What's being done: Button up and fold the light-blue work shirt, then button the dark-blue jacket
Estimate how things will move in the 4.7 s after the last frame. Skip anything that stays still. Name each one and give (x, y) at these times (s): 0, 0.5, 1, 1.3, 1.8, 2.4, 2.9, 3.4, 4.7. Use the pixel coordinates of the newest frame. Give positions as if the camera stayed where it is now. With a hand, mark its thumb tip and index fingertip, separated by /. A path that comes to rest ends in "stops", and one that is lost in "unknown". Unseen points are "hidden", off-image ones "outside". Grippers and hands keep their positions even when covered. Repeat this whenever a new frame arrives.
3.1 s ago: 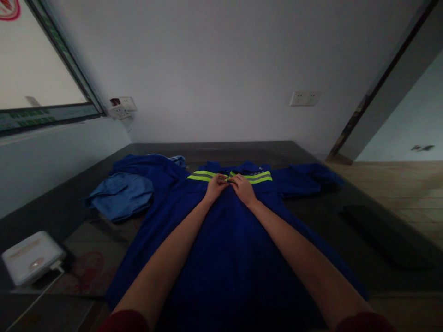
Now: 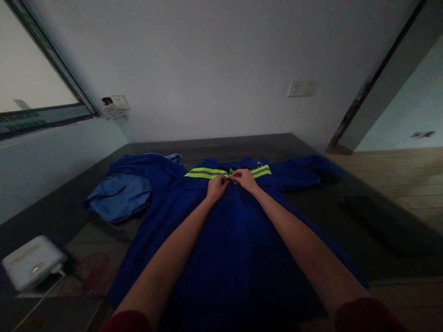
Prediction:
dark-blue jacket with neon stripes: (232, 230) (232, 229) (231, 227) (231, 226) (230, 222) (229, 221) (231, 214) stops
left hand: (228, 182)/(227, 182) (226, 180)/(227, 179) (224, 180)/(222, 174) (223, 177)/(220, 172) (221, 173)/(220, 168) (202, 204)/(202, 192) (205, 187)/(206, 178) (220, 200)/(223, 190) (226, 185)/(226, 183)
right hand: (229, 178)/(231, 179) (233, 177)/(230, 175) (248, 180)/(250, 173) (247, 177)/(249, 170) (245, 170)/(246, 167) (255, 198)/(253, 187) (252, 184)/(251, 176) (234, 186)/(230, 181) (232, 191)/(230, 183)

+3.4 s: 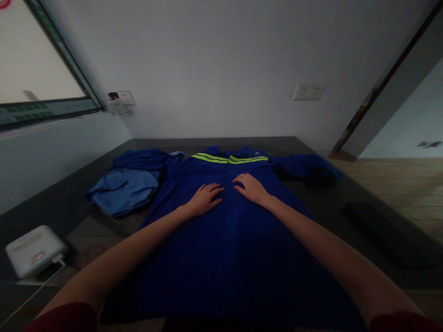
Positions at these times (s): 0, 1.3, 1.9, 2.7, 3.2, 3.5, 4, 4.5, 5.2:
left hand: (221, 200)/(224, 190) (227, 186)/(227, 184) (229, 185)/(229, 185) (231, 184)/(231, 184) (231, 186)/(231, 185) (231, 185)/(231, 185) (230, 185)/(230, 185) (229, 184)/(230, 184) (229, 186)/(231, 180)

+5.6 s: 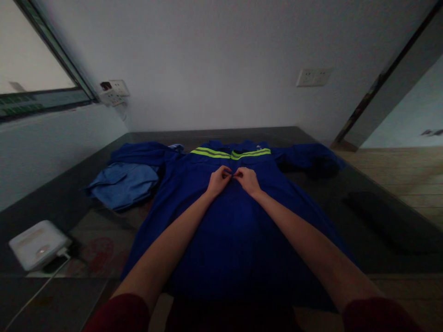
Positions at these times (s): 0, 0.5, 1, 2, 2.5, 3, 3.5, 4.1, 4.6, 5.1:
left hand: (230, 176)/(231, 172) (229, 177)/(231, 174) (231, 179)/(230, 173) (230, 177)/(229, 174) (230, 177)/(230, 168) (230, 178)/(232, 171) (215, 191)/(214, 181) (214, 178)/(214, 169) (222, 179)/(225, 176) (227, 189)/(230, 185)
right hand: (235, 177)/(234, 177) (234, 176)/(234, 176) (233, 176)/(231, 175) (234, 174)/(233, 174) (236, 175)/(236, 174) (240, 175)/(237, 176) (269, 186)/(266, 177) (263, 174)/(262, 166) (250, 173)/(248, 172) (236, 194)/(240, 188)

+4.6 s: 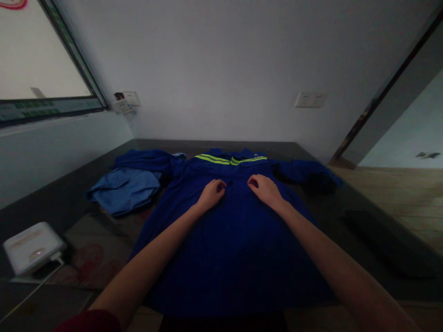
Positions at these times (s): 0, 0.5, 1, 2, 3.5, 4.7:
left hand: (222, 191)/(226, 188) (227, 201)/(230, 197) (229, 202)/(227, 202) (230, 199)/(230, 199) (233, 200)/(234, 200) (232, 198)/(235, 195)
right hand: (250, 186)/(248, 186) (235, 206)/(240, 200) (237, 204)/(236, 201) (242, 200)/(242, 196) (241, 197)/(237, 197) (238, 199)/(238, 201)

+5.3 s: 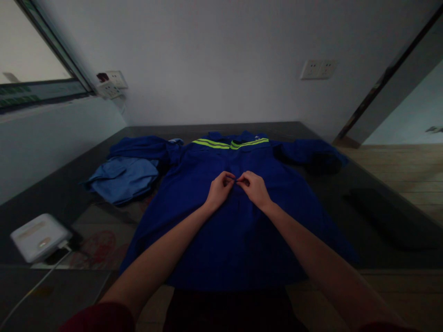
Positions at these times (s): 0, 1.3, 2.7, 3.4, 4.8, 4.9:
left hand: (233, 182)/(235, 179) (232, 182)/(231, 178) (234, 184)/(235, 187) (232, 188)/(232, 191) (234, 183)/(235, 188) (234, 184)/(235, 186)

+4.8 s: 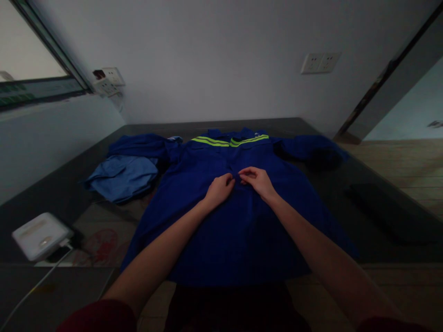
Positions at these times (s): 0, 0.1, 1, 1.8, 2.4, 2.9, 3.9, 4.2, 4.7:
left hand: (234, 180)/(234, 185) (234, 181)/(235, 183) (233, 185)/(236, 185) (234, 191)/(233, 191) (230, 212)/(231, 208) (233, 211)/(231, 209) (233, 190)/(232, 190) (236, 195)/(233, 197) (236, 194)/(235, 196)
right hand: (238, 176)/(239, 174) (238, 177)/(239, 175) (241, 179)/(239, 175) (245, 184)/(240, 182) (231, 216)/(239, 217) (255, 210)/(248, 201) (243, 184)/(243, 179) (240, 188)/(234, 187) (240, 190)/(236, 185)

